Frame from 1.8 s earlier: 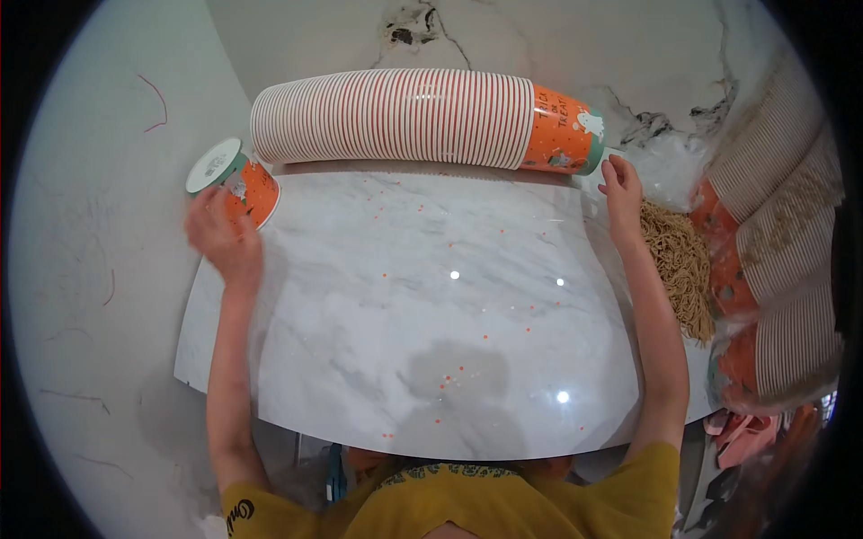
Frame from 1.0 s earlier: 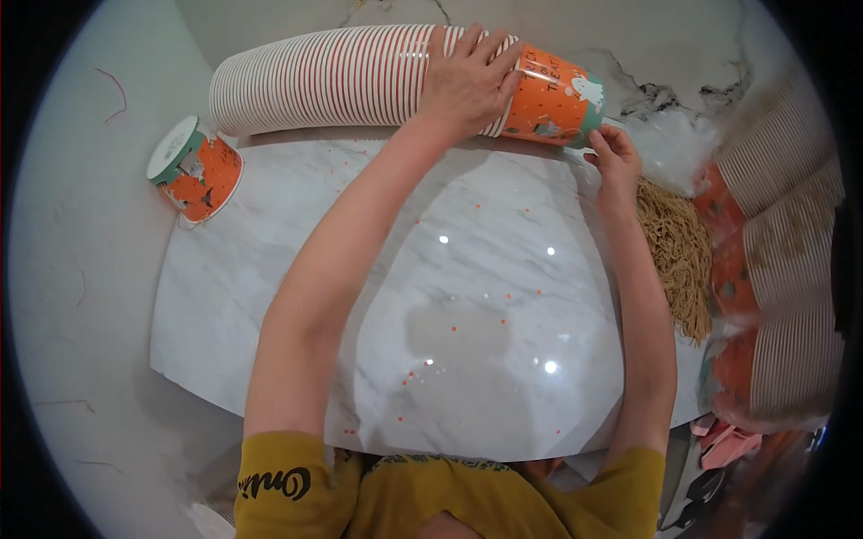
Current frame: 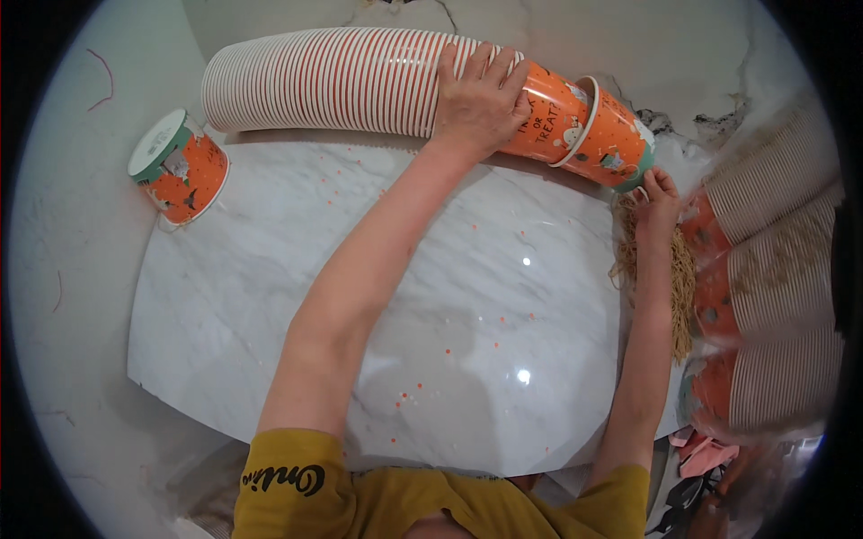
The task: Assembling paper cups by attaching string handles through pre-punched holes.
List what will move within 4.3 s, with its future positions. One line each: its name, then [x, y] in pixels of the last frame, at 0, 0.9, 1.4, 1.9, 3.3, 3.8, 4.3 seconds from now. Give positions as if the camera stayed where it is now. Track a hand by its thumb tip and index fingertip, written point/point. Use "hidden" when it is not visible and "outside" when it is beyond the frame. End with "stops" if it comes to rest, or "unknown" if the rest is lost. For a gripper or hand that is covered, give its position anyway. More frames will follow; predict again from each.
orange Halloween paper cup: [607, 137] [619, 105] [622, 107] [623, 105] [432, 189] [422, 183] [414, 218]
long stack of nested paper cups: [391, 82] [378, 84] [395, 83] [405, 87] [412, 71] stops
left hand: [519, 93]/[524, 64] [339, 67]/[301, 39] [250, 59]/[209, 78] [272, 61]/[220, 72] [369, 190]/[369, 167] [418, 231]/[420, 210] [320, 150]/[363, 133]
right hand: [650, 170]/[650, 168] [669, 174]/[666, 166] [673, 174]/[673, 166] [673, 175]/[673, 166] [506, 215]/[499, 238] [509, 214]/[505, 201] [513, 221]/[515, 191]

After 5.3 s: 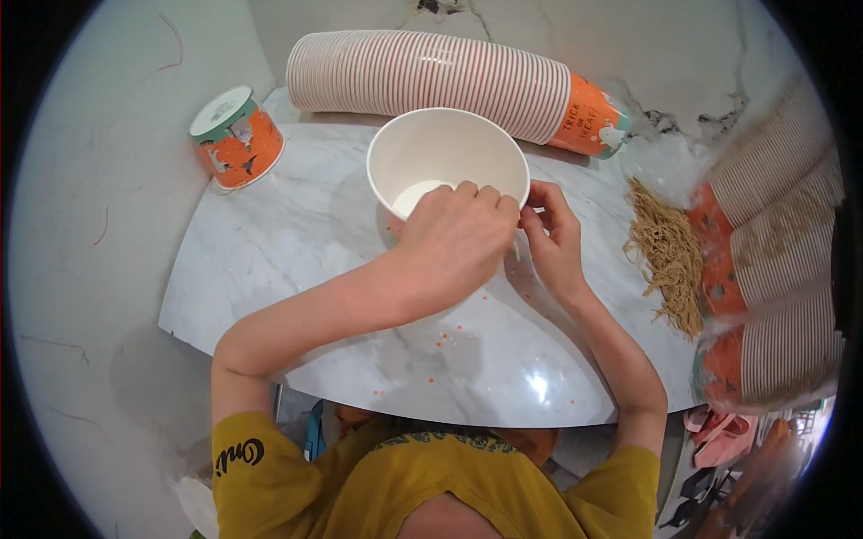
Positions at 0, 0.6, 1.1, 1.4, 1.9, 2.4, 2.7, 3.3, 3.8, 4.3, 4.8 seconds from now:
orange Halloween paper cup: [448, 172] [437, 195] [460, 163] [468, 155] [451, 122] [459, 118] [459, 120] [452, 121] [429, 117] [429, 117] [471, 134]
left hand: [505, 240]/[488, 222] [355, 166]/[376, 156] [429, 132]/[433, 119] [435, 145]/[442, 132] [444, 121]/[446, 113] [455, 127]/[460, 116] [456, 126]/[461, 117] [443, 129]/[450, 114] [441, 149]/[466, 133] [442, 155]/[467, 149] [461, 184]/[480, 173]
right hand: [522, 205]/[518, 187] [512, 145]/[505, 133] [508, 106]/[504, 106] [511, 106]/[504, 100] [479, 132]/[486, 108] [487, 137]/[483, 116] [496, 143]/[491, 127] [503, 145]/[485, 131] [492, 152]/[484, 142] [492, 206]/[491, 200] [499, 240]/[497, 226]

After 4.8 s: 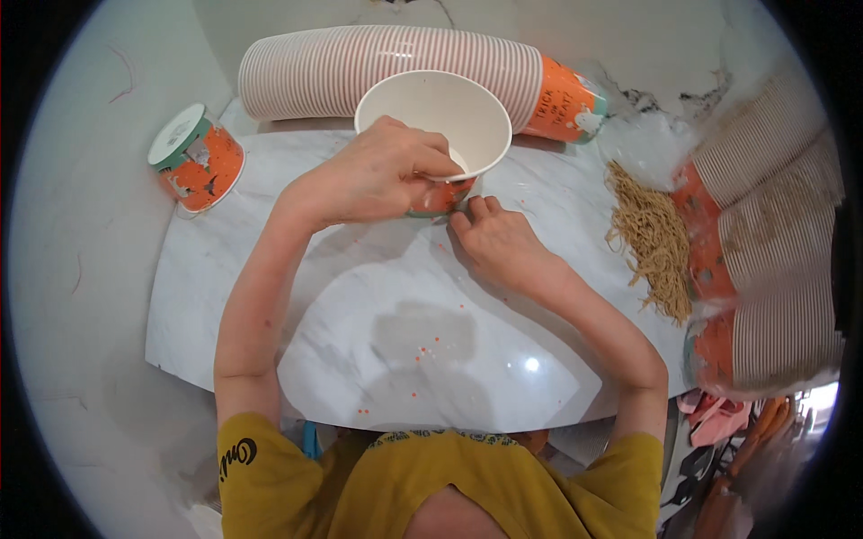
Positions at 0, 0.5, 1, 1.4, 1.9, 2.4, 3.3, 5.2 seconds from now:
orange Halloween paper cup: [436, 137] [466, 146] [466, 161] stops
tan string handle: hidden hidden hidden hidden [612, 228] [546, 232] [516, 252] [524, 266]
left hand: [430, 192]/[450, 178] [469, 206]/[518, 187] outside/[585, 526] [466, 483]/[474, 487] [459, 309]/[486, 304] [520, 249]/[518, 235] [489, 236]/[474, 243] [515, 249]/[508, 264]
right hand: [475, 241]/[473, 226] [500, 247]/[496, 238] [572, 208]/[570, 202] [633, 239]/[633, 232] [616, 241]/[617, 237] [545, 228]/[544, 232] [676, 207]/[673, 202] [526, 264]/[531, 255]

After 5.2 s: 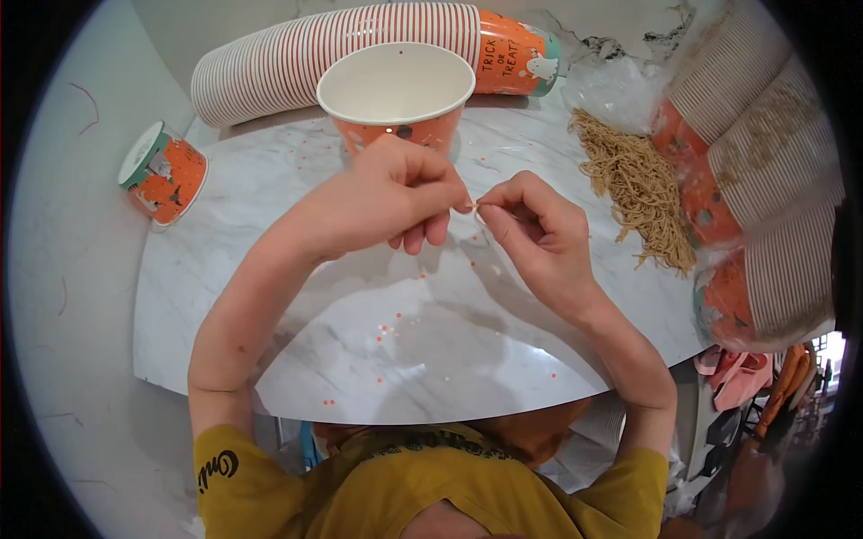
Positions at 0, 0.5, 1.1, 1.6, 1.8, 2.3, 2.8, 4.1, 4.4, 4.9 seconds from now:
orange Halloween paper cup: [398, 104] [398, 104] [394, 110] [344, 126] [340, 124] [339, 127] [316, 147] [365, 124] [381, 123] [369, 115]
tan string handle: [479, 217] [482, 222] [423, 182] [396, 120] [392, 118] [396, 127] [395, 169] [406, 161] [421, 171] [409, 193]
left hand: [462, 198]/[459, 217] [476, 208]/[470, 209] [360, 132]/[369, 113] [348, 128]/[372, 100] [345, 127]/[373, 97] [348, 131]/[375, 106] [361, 132]/[371, 133] [376, 113]/[379, 104] [371, 102]/[372, 92] [377, 194]/[367, 190]
right hand: [482, 216]/[487, 205] [491, 211]/[495, 207] [423, 172]/[429, 169] [391, 119]/[399, 114] [389, 116]/[398, 112] [393, 119]/[401, 117] [386, 135]/[395, 137] [386, 176]/[372, 185] [405, 158]/[381, 159] [397, 166]/[377, 165]

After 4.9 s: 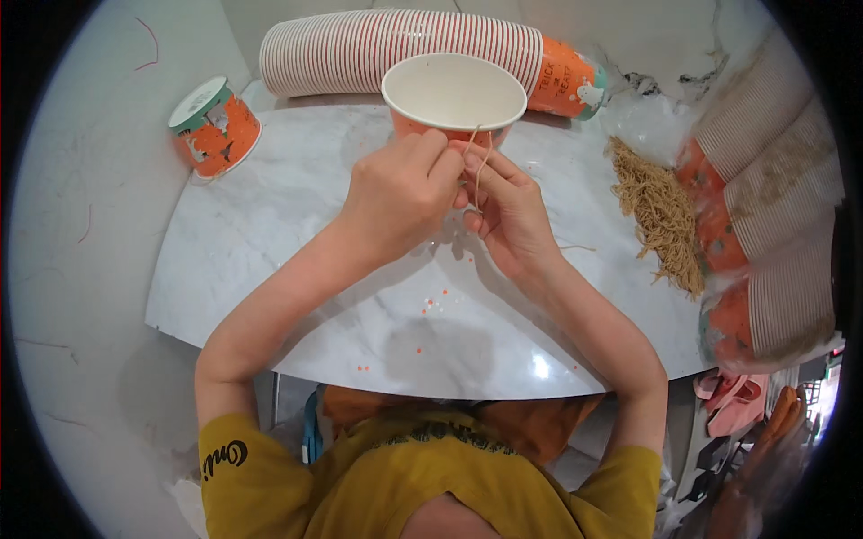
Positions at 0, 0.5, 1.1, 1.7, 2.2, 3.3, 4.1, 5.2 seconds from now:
tan string handle: [477, 182] [462, 187] [434, 181] [429, 170] [436, 169] [432, 175] [420, 179] [407, 163]
left hand: [448, 178]/[443, 172] [407, 145]/[415, 113] [387, 126]/[395, 104] [453, 487]/[476, 455] [306, 477]/[479, 524] [437, 153]/[435, 152] [404, 148]/[411, 151] [394, 141]/[397, 148]
right hand: [472, 157]/[451, 153] [460, 160]/[446, 164] [431, 169]/[421, 179] [429, 167]/[416, 175] [432, 161]/[421, 169] [430, 165]/[424, 175] [429, 171]/[426, 163] [417, 171]/[418, 166]

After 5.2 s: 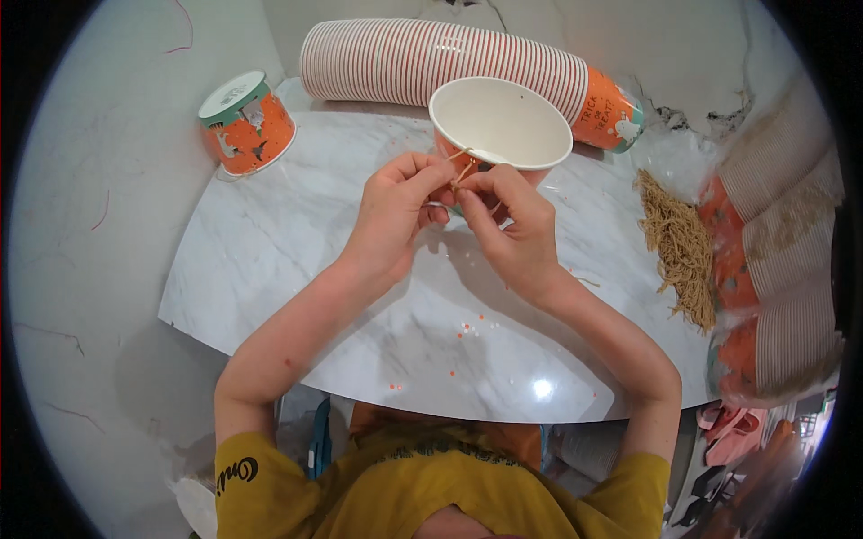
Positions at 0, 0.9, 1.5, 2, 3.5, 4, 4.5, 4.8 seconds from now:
tan string handle: [457, 186] [458, 167] [458, 165] [454, 167] [453, 170] [453, 169] [456, 174] [456, 185]
left hand: [447, 163]/[449, 170] [447, 175]/[446, 167] [444, 169]/[449, 159] [448, 170]/[447, 144] [442, 164]/[447, 170] [451, 177]/[450, 178] [444, 178]/[446, 172] [444, 180]/[445, 169]
right hand: [466, 195]/[468, 191] [470, 172]/[472, 164] [474, 173]/[472, 165] [469, 175]/[468, 166] [468, 172]/[472, 169] [462, 176]/[467, 170] [469, 175]/[470, 171] [469, 181]/[465, 171]

